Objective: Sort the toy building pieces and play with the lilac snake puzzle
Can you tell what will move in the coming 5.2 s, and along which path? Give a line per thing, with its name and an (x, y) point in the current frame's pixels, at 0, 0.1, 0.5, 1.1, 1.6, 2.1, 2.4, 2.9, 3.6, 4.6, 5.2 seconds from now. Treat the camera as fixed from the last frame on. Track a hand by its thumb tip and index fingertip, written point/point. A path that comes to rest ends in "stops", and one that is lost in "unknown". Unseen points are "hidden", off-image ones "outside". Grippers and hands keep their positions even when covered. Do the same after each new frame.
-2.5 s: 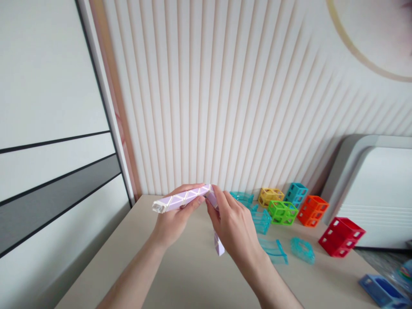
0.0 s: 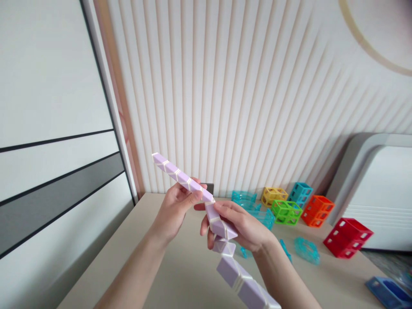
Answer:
lilac snake puzzle: (212, 212) (211, 211) (211, 200) (209, 218) (206, 202) (202, 195) (195, 187) (190, 186) (198, 197) (190, 187) (189, 180)
left hand: (202, 191)/(200, 185) (201, 191)/(199, 184) (206, 193)/(202, 190) (201, 199)/(210, 193) (201, 188)/(201, 185) (211, 199)/(206, 188) (202, 188)/(198, 180) (202, 187)/(198, 183) (210, 198)/(206, 193) (200, 186)/(196, 183) (189, 183)/(185, 177)
right hand: (212, 202)/(201, 216) (211, 204)/(199, 215) (206, 202)/(207, 223) (212, 205)/(199, 227) (216, 199)/(202, 203) (216, 188)/(208, 196) (214, 190)/(205, 193) (200, 204)/(200, 192) (220, 190)/(212, 186) (226, 186)/(226, 201) (206, 218)/(198, 219)

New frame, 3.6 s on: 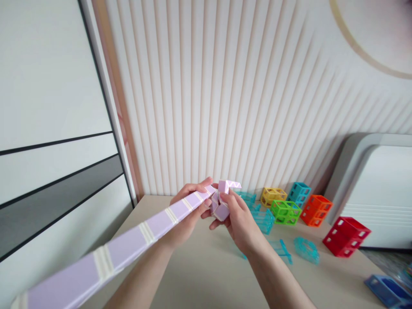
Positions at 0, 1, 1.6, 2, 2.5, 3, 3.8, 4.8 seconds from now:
lilac snake puzzle: (198, 198) (190, 188) (190, 181) (190, 189) (185, 192) (185, 191) (189, 184) (188, 185)
left hand: (210, 199)/(206, 194) (200, 187)/(196, 184) (190, 184)/(185, 178) (199, 192)/(195, 185) (190, 196)/(192, 184) (199, 201)/(196, 190) (191, 185)/(192, 178) (203, 192)/(202, 190)
right hand: (220, 191)/(212, 187) (226, 187)/(226, 202) (207, 219)/(199, 220) (216, 193)/(204, 199) (211, 194)/(202, 214) (207, 203)/(198, 227) (202, 202)/(201, 213) (200, 209)/(201, 227)

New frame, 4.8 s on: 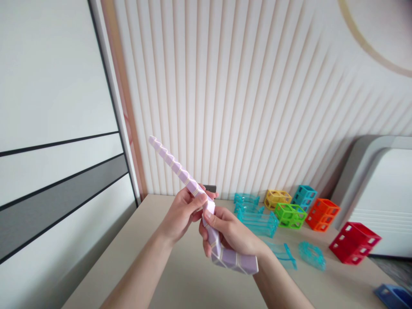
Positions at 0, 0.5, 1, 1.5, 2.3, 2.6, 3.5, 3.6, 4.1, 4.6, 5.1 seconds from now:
lilac snake puzzle: (192, 185) (185, 186) (183, 182) (181, 188) (179, 179) (190, 175) (157, 173) (151, 170) (164, 177) (129, 181) (124, 186)
left hand: (207, 193)/(206, 191) (208, 191)/(205, 192) (203, 189)/(199, 187) (205, 199)/(202, 194) (204, 192)/(201, 190) (209, 198)/(206, 198) (206, 192)/(198, 209) (205, 192)/(196, 209) (198, 187)/(191, 206) (197, 186)/(189, 204) (196, 185)/(190, 203)
right hand: (204, 210)/(204, 228) (203, 209)/(208, 222) (206, 214)/(210, 215) (212, 207)/(208, 221) (203, 215)/(203, 207) (200, 217)/(199, 219) (211, 198)/(212, 191) (209, 202)/(210, 191) (208, 226)/(195, 223) (212, 201)/(212, 196) (209, 206)/(208, 200)

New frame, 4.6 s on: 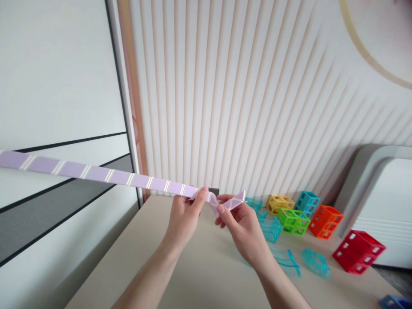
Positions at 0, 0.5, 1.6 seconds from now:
right hand: (220, 204)/(218, 199) (216, 209)/(214, 203) (225, 214)/(219, 187)

